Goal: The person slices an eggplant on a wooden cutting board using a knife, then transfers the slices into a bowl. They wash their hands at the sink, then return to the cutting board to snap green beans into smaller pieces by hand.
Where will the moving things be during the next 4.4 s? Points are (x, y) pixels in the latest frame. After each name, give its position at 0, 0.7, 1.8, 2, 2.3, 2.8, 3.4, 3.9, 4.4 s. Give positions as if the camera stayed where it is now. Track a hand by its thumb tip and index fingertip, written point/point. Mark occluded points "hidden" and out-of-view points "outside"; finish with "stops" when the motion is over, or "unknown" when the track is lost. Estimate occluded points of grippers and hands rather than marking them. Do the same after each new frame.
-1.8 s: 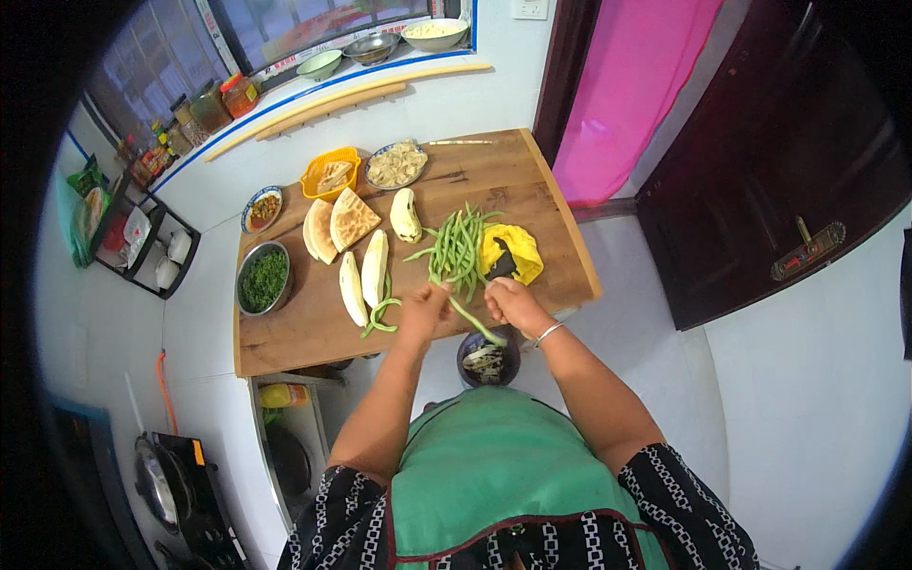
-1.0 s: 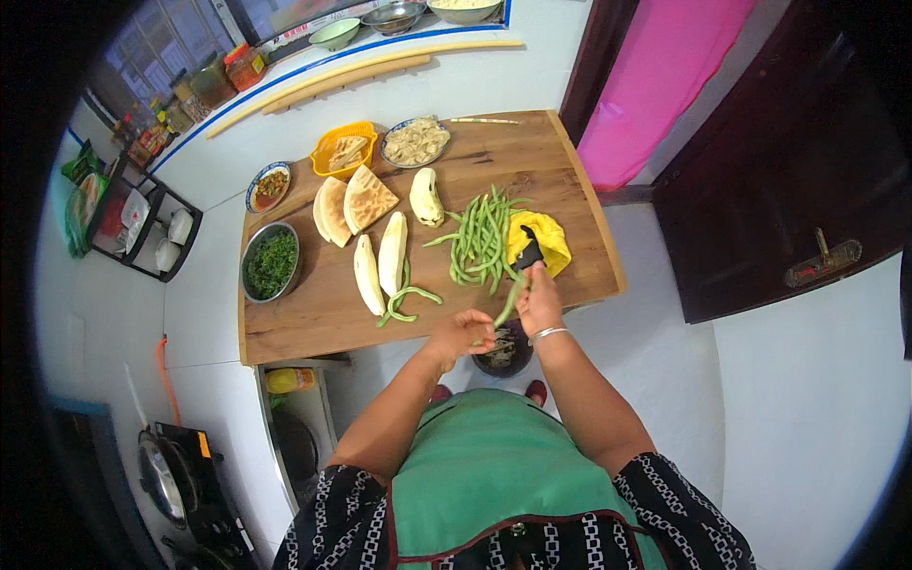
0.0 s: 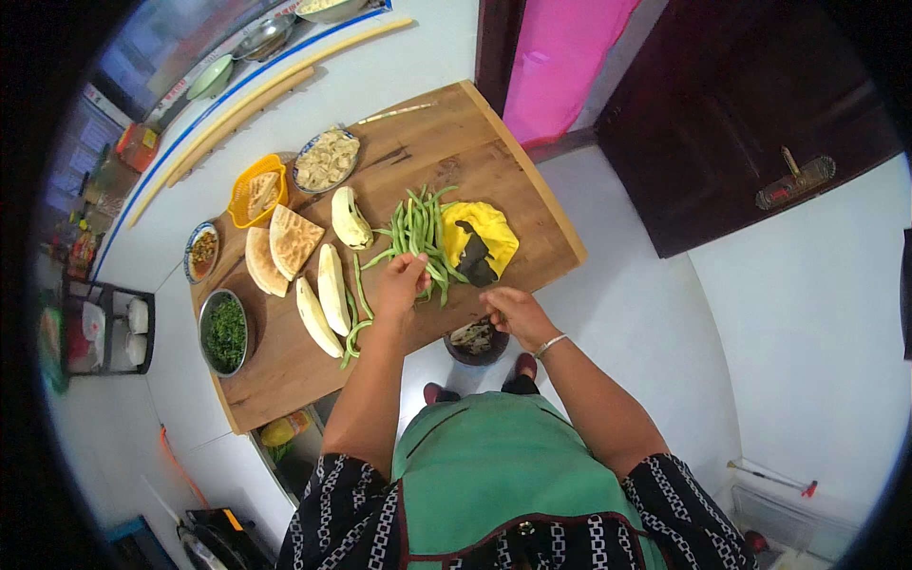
green bean: hidden (409, 299) (483, 374) (459, 384) (432, 404) (447, 411) (446, 408) (441, 389) (434, 378)
left hand: (425, 259)/(424, 265) (377, 285)/(386, 288) (478, 402)/(472, 399) (460, 406)/(455, 405) (453, 414)/(453, 418) (464, 402)/(463, 408) (461, 405)/(460, 410) (458, 391)/(457, 393) (461, 399)/(454, 395)
right hand: (491, 294)/(483, 302) (437, 307)/(451, 311) (491, 339)/(491, 346) (499, 369)/(496, 377) (503, 341)/(498, 338) (467, 392)/(468, 391) (473, 388)/(473, 388) (469, 378)/(469, 379) (444, 382)/(447, 383)

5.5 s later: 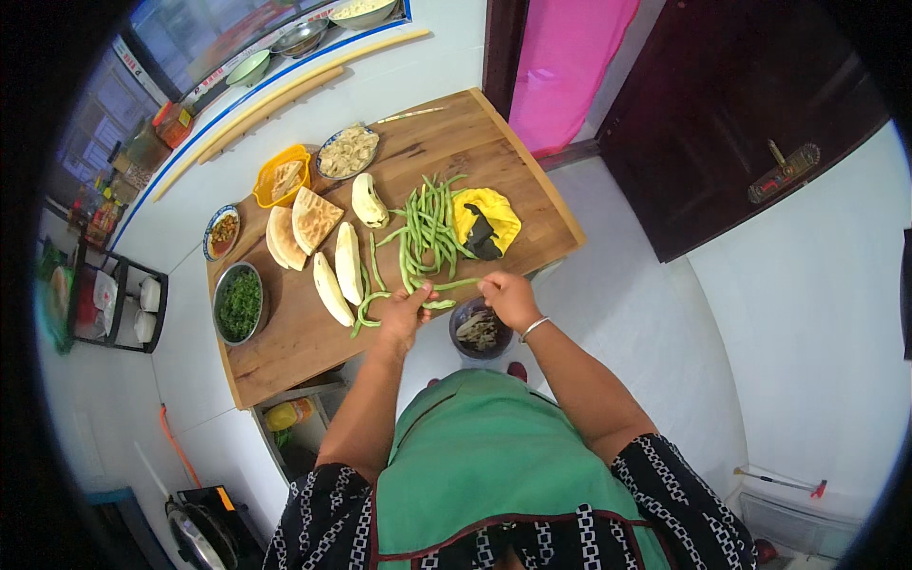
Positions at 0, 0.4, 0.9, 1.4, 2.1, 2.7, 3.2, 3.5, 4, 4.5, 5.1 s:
green bean: (450, 285) (374, 285) hidden hidden hidden hidden hidden hidden hidden hidden hidden
green bean: (436, 305) (406, 308) hidden hidden hidden hidden hidden hidden hidden hidden hidden
green bean: hidden hidden hidden (401, 235) (486, 259) (506, 298) (463, 288) (464, 280) (385, 282) hidden hidden
left hand: (427, 284)/(429, 290) (397, 298)/(396, 307) (364, 271)/(353, 275) (384, 249)/(380, 240) (477, 267)/(472, 257) (500, 286)/(498, 289) (443, 273)/(442, 280) (458, 284)/(456, 286) (389, 300)/(393, 299) (400, 276)/(402, 272) (403, 272)/(402, 265)
right hand: (485, 284)/(486, 284) (503, 309)/(504, 302) (467, 255)/(466, 254) (421, 237)/(430, 233) (504, 264)/(514, 264) (492, 257)/(498, 264) (496, 290)/(495, 297) (504, 266)/(502, 268) (493, 294)/(491, 293) (458, 263)/(459, 260) (422, 263)/(430, 260)

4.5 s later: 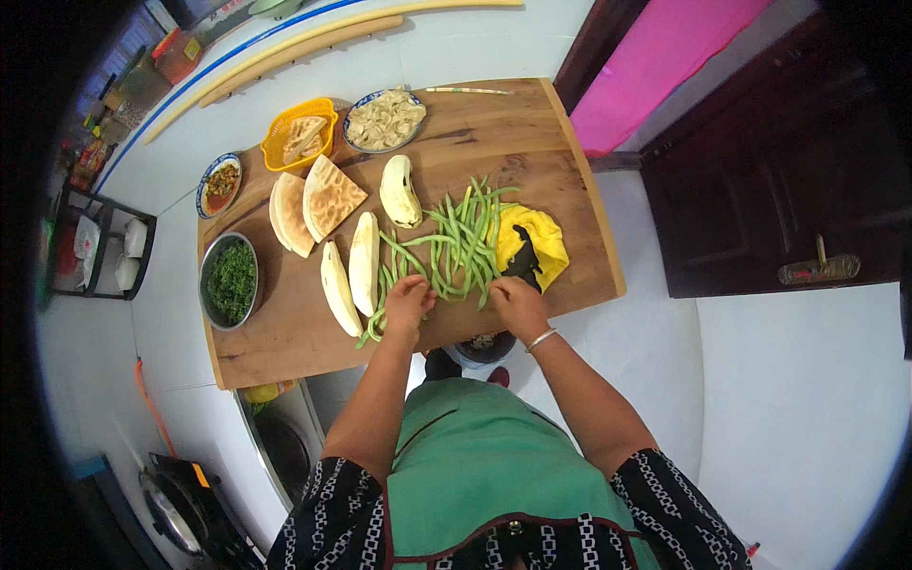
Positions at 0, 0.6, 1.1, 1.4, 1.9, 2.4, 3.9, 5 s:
green bean: hidden hidden (483, 265) (542, 305) (544, 354) (518, 359) hidden hidden
green bean: hidden hidden hidden hidden hidden hidden (447, 229) (499, 310)
left hand: (421, 285)/(423, 280) (425, 279)/(424, 270) (473, 255)/(481, 256) (541, 308)/(542, 305) (553, 331)/(556, 338) (501, 307)/(515, 310) (455, 230)/(458, 229) (475, 281)/(477, 291)
right hand: (493, 292)/(494, 288) (450, 278)/(459, 274) (500, 285)/(493, 276) (566, 290)/(555, 284) (594, 310)/(594, 314) (556, 330)/(548, 333) (473, 260)/(478, 257) (531, 348)/(522, 357)

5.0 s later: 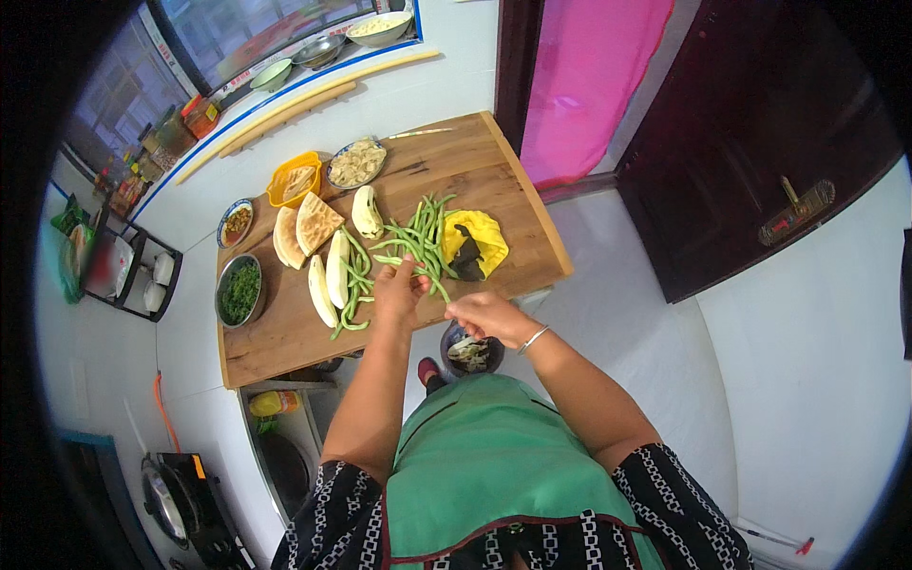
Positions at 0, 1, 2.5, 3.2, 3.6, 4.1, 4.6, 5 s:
green bean: hidden (392, 249) (458, 292) (398, 285) (375, 273) (370, 273) hidden hidden
left hand: (406, 255)/(410, 265) (360, 261)/(361, 259) (429, 256)/(422, 274) (372, 272)/(372, 284) (355, 254)/(354, 266) (353, 244)/(350, 257) (351, 241)/(341, 232) (403, 277)/(399, 272)
right hand: (455, 304)/(453, 317) (413, 244)/(419, 241) (502, 271)/(496, 278) (423, 261)/(423, 272) (399, 255)/(397, 266) (412, 240)/(414, 248) (434, 263)/(436, 272) (433, 289)/(438, 296)

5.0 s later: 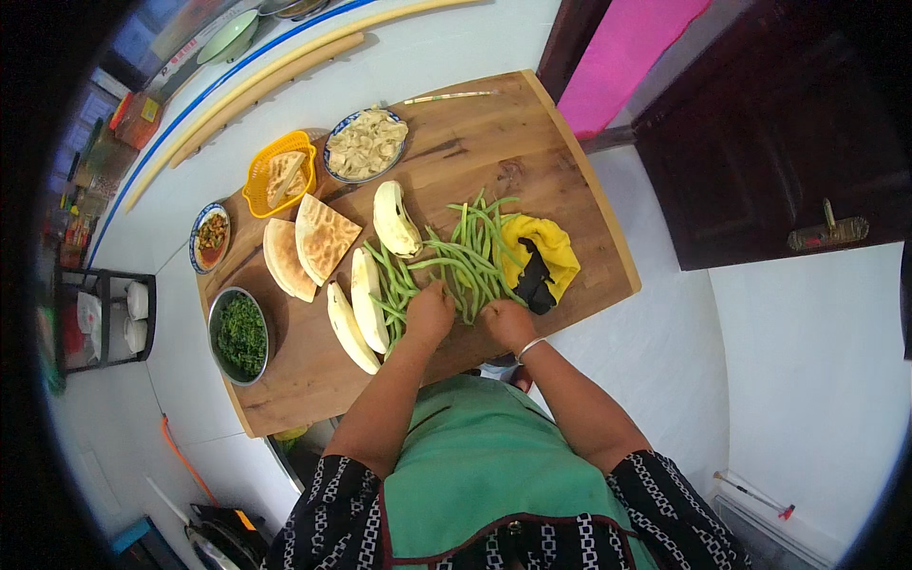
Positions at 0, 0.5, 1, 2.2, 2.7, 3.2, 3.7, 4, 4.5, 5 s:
green bean: hidden hidden (493, 231) (446, 291) hidden hidden hidden hidden hidden hidden
green bean: hidden hidden hidden hidden hidden (521, 283) (558, 319) (512, 332) hidden hidden
pile of green beans: (472, 258) (506, 223) (509, 211) stops
left hand: (449, 296)/(441, 287) (490, 269)/(483, 251) (477, 240)/(474, 222) (448, 305)/(448, 305) (434, 268)/(435, 263) (511, 245)/(515, 241) (546, 330)/(540, 316) (516, 323)/(513, 312) (482, 273)/(485, 257) (485, 279)/(485, 267)
right hand: (487, 307)/(490, 312) (538, 270)/(537, 270) (528, 249)/(533, 247) (571, 275)/(563, 287) (534, 260)/(539, 250) (529, 288)/(529, 285) (583, 313)/(583, 322) (571, 286)/(563, 306) (539, 273)/(533, 278) (531, 265)/(524, 270)

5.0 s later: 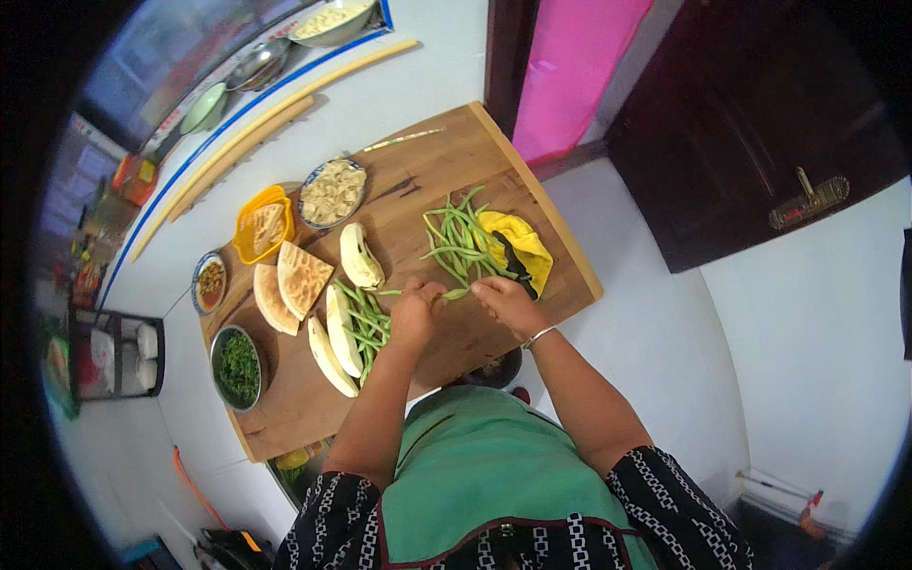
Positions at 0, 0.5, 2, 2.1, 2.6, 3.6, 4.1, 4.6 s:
green bean: (453, 295) (507, 320) (437, 363) (435, 364) (405, 353) (394, 364) (501, 394) (506, 395)
left hand: (442, 303)/(440, 292) (502, 331)/(497, 328) (425, 342)/(429, 346) (421, 341)/(425, 345) (391, 329)/(393, 332) (381, 324)/(390, 330) (489, 375)/(489, 379) (485, 391)/(491, 392)
right hand: (480, 285)/(477, 291) (513, 306)/(516, 304) (432, 338)/(438, 334) (429, 338)/(434, 333) (400, 325)/(407, 324) (387, 320)/(395, 325) (489, 357)/(486, 365) (522, 362)/(521, 370)

